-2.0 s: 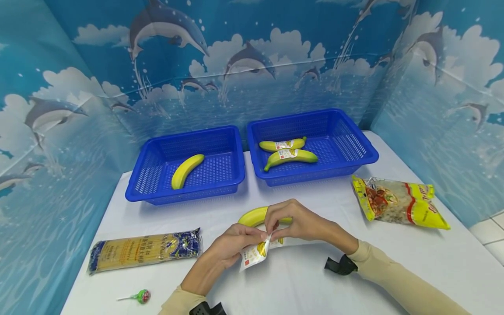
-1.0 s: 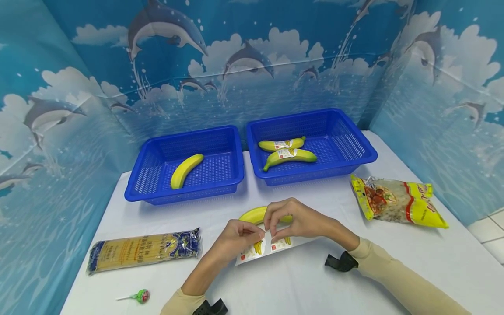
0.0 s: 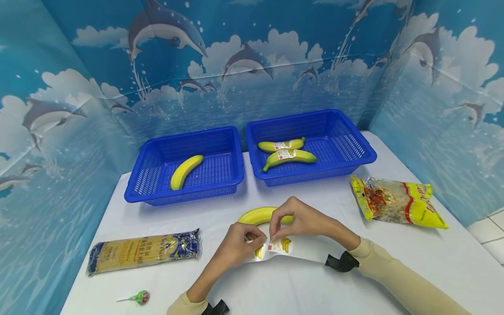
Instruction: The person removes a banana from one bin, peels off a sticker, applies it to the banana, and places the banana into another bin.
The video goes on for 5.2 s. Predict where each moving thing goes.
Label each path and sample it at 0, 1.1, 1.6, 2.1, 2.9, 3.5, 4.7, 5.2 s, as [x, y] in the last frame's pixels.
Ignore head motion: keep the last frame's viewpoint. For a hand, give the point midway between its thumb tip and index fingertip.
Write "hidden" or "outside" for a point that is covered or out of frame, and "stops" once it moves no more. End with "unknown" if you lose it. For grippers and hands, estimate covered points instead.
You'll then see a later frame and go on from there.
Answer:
white banana sticker: [280, 246] [286, 244] [284, 243] [284, 242] [273, 229] [268, 220] [262, 215] [262, 214]
sticker backing strip with label: [287, 249] [290, 258] [289, 260] [287, 250] stops
left hand: [273, 240] [271, 248] [273, 250] [277, 239] [269, 229] [264, 220] [258, 216] [257, 216]
right hand: [280, 239] [279, 234] [279, 235] [277, 232] [282, 220] [282, 214] [275, 207] [275, 208]

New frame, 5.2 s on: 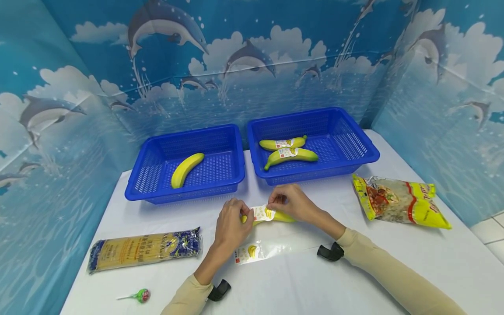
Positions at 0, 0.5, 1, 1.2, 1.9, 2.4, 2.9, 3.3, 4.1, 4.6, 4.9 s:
yellow banana: [267, 214] [267, 214] [266, 214] [266, 212] [267, 212] [268, 212] [272, 210] [283, 205] [299, 167] [301, 148] [296, 145]
white banana sticker: [263, 214] [264, 213] [263, 213] [264, 213] [264, 212] [265, 211] [269, 210] [279, 204] [294, 165] [300, 144] [295, 142]
left hand: [258, 215] [262, 215] [264, 213] [264, 213] [264, 213] [264, 213] [269, 212] [281, 205] [291, 173] [270, 170] [265, 170]
right hand: [276, 208] [275, 209] [275, 211] [274, 212] [275, 214] [275, 214] [277, 209] [285, 204] [300, 165] [305, 142] [301, 140]

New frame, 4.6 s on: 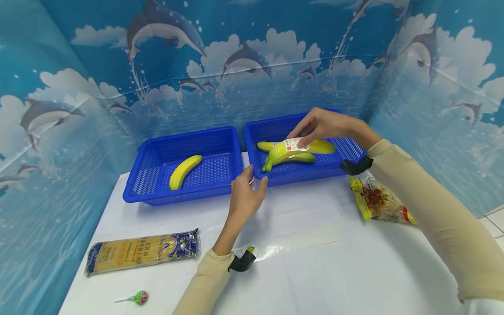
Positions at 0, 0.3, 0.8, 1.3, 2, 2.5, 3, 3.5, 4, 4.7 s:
yellow banana: [297, 148] [293, 146] [291, 149] [290, 156] [292, 165] stops
white banana sticker: [296, 144] [292, 142] [291, 146] [290, 154] [290, 165] stops
left hand: [267, 171] [262, 171] [264, 173] [264, 174] [266, 174] [266, 174] [266, 175] [255, 180] [221, 170] [144, 166]
right hand: [301, 142] [297, 141] [296, 145] [293, 152] [295, 158] [295, 157] [294, 153] [284, 147] [261, 161] [238, 172]

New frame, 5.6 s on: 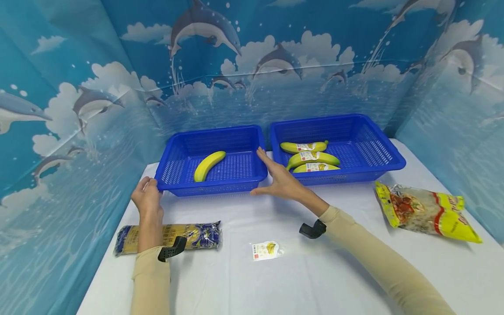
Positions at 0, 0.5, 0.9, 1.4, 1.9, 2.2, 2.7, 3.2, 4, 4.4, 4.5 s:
right hand: [261, 171] [261, 168] [257, 146] [241, 147] [227, 146] [225, 147] [228, 152] [227, 154] [230, 161] stops

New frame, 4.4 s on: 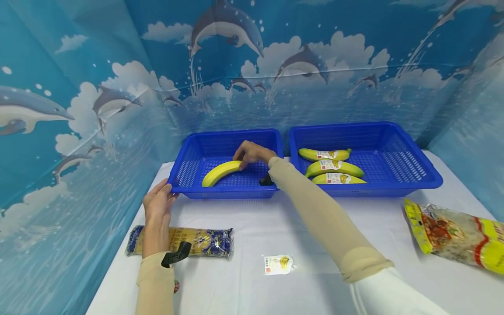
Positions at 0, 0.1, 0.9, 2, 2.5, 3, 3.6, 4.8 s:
yellow banana: [220, 171] [219, 170] [222, 155] [250, 147] [277, 165] [296, 185] [308, 208] [312, 227]
right hand: [244, 165] [242, 164] [245, 146] [281, 143] [310, 162] [329, 185] [340, 207] [342, 228]

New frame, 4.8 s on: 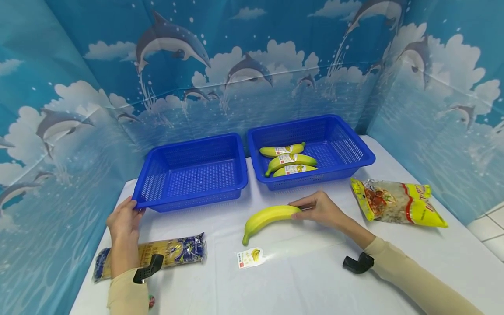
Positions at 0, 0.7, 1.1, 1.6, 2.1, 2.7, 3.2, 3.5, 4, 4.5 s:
sticker backing strip with label: [289, 249] [289, 249] [289, 249] [289, 249] [288, 250] [286, 251] [293, 249] [301, 245] [305, 235] [305, 230]
left hand: [141, 198] [171, 194] [241, 229] [254, 254] [252, 260] [254, 261] [264, 258] [274, 253] [280, 240] [274, 237]
right hand: [299, 212] [301, 215] [302, 214] [302, 212] [302, 211] [302, 206] [294, 214] [283, 239] [287, 236] [285, 232]

